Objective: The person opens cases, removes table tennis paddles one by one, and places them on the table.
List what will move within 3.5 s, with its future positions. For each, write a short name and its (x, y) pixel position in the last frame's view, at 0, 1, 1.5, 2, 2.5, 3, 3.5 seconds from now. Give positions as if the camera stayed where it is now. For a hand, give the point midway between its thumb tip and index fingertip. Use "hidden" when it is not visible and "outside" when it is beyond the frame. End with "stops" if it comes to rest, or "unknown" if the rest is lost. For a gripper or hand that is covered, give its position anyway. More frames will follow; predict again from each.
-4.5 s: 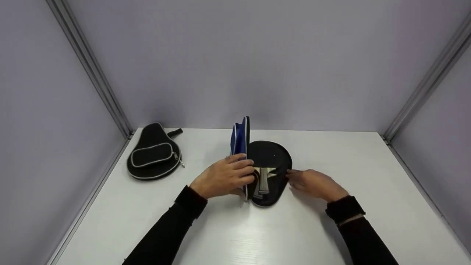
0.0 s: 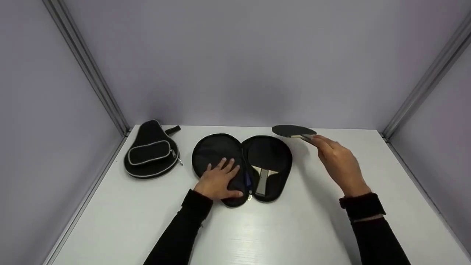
black table tennis paddle: hidden (350, 127) (365, 130) (368, 138) (370, 140) (371, 141) (368, 144)

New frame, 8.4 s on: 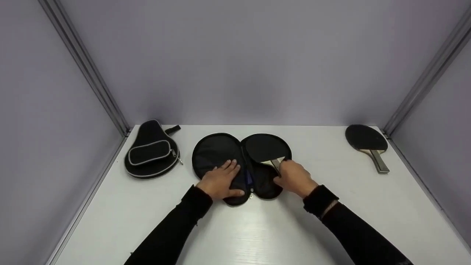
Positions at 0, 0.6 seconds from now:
right hand: (281, 178) (290, 167)

